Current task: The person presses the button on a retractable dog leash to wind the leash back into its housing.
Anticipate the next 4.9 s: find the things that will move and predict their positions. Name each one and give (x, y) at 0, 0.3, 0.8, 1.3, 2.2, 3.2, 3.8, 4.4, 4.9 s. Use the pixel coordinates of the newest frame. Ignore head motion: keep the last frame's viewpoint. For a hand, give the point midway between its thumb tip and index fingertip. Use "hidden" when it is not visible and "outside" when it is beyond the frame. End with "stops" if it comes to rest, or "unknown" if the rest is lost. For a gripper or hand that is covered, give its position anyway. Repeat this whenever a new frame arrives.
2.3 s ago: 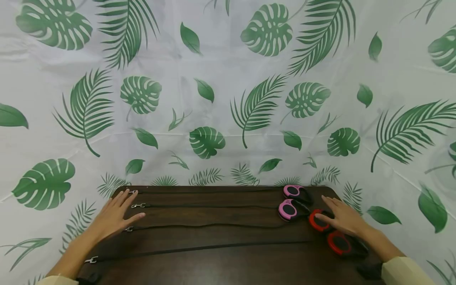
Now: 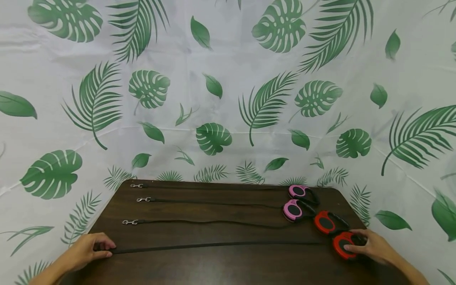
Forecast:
red retractable dog leash: (350, 246) (352, 247) (355, 247) (355, 245) (361, 239) (364, 231) (364, 228) (363, 228) (356, 226)
left hand: (116, 252) (115, 253) (113, 251) (111, 244) (116, 223) (116, 216) (115, 215) (116, 214) (121, 212)
right hand: (350, 237) (351, 238) (353, 237) (353, 234) (366, 223) (374, 217) (375, 216) (371, 213) (361, 213)

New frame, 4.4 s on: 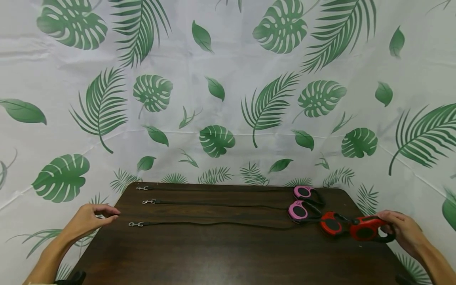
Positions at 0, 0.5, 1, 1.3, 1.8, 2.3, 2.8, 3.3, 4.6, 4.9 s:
red retractable dog leash: (370, 230) (362, 227) (357, 225) (351, 223) (343, 222) (333, 221) (326, 220) (318, 218) (298, 218) (294, 218)
left hand: (121, 216) (126, 214) (131, 212) (134, 212) (141, 212) (149, 211) (153, 212) (160, 211) (175, 210) (179, 211)
right hand: (378, 214) (368, 214) (362, 212) (356, 212) (347, 210) (338, 208) (331, 209) (324, 208) (304, 207) (300, 209)

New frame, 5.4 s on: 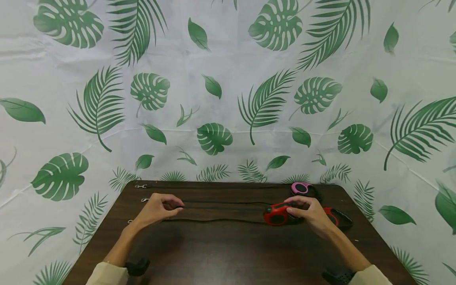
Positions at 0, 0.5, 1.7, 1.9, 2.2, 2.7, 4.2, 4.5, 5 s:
red retractable dog leash: (281, 215) (272, 214) (255, 216) (253, 216) (251, 217) (246, 217) (247, 221) (247, 226) (245, 236)
left hand: (184, 209) (192, 209) (208, 212) (212, 212) (215, 212) (223, 213) (238, 220) (238, 224) (236, 232)
right hand: (288, 206) (279, 206) (262, 208) (261, 208) (258, 209) (254, 209) (253, 210) (253, 214) (250, 223)

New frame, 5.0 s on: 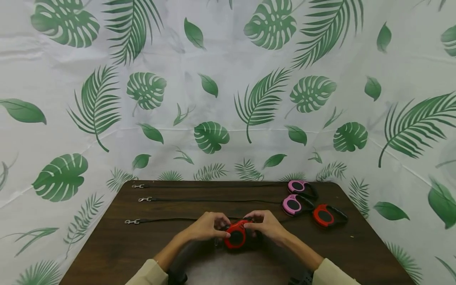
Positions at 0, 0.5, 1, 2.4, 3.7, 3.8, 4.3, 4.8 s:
red retractable dog leash: (241, 236) (238, 237) (233, 235) stops
left hand: (232, 231) (228, 229) (223, 229) (199, 216) (168, 211) (166, 211) (157, 212) (155, 218)
right hand: (246, 223) (244, 223) (240, 225) (266, 211) (314, 204) (316, 204) (321, 207) (323, 208)

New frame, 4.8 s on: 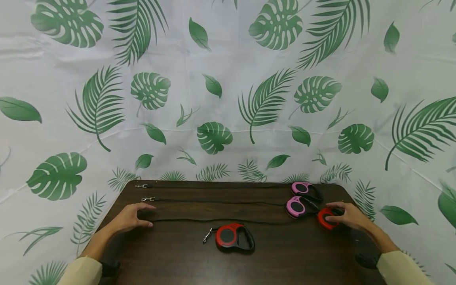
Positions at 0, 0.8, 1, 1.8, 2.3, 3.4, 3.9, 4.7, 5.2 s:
left hand: (157, 217) (153, 218) (153, 219) (152, 220) (150, 219) (144, 204) (141, 203) (138, 205) (138, 206)
right hand: (328, 212) (329, 212) (330, 213) (332, 213) (335, 214) (337, 214) (337, 211) (343, 203) (344, 205)

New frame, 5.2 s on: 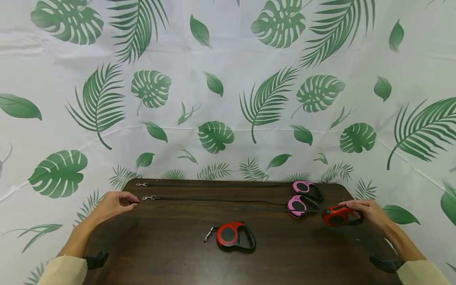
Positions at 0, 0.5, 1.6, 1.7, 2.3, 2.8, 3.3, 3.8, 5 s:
red retractable dog leash: (341, 215) (342, 212) (332, 210) (331, 210) (326, 209) (320, 208) (314, 206) (308, 207) (293, 204)
left hand: (139, 204) (139, 203) (145, 201) (146, 201) (150, 200) (151, 200) (153, 200) (157, 200) (176, 200)
right hand: (345, 204) (345, 201) (335, 202) (333, 201) (328, 200) (322, 198) (317, 197) (311, 196) (294, 196)

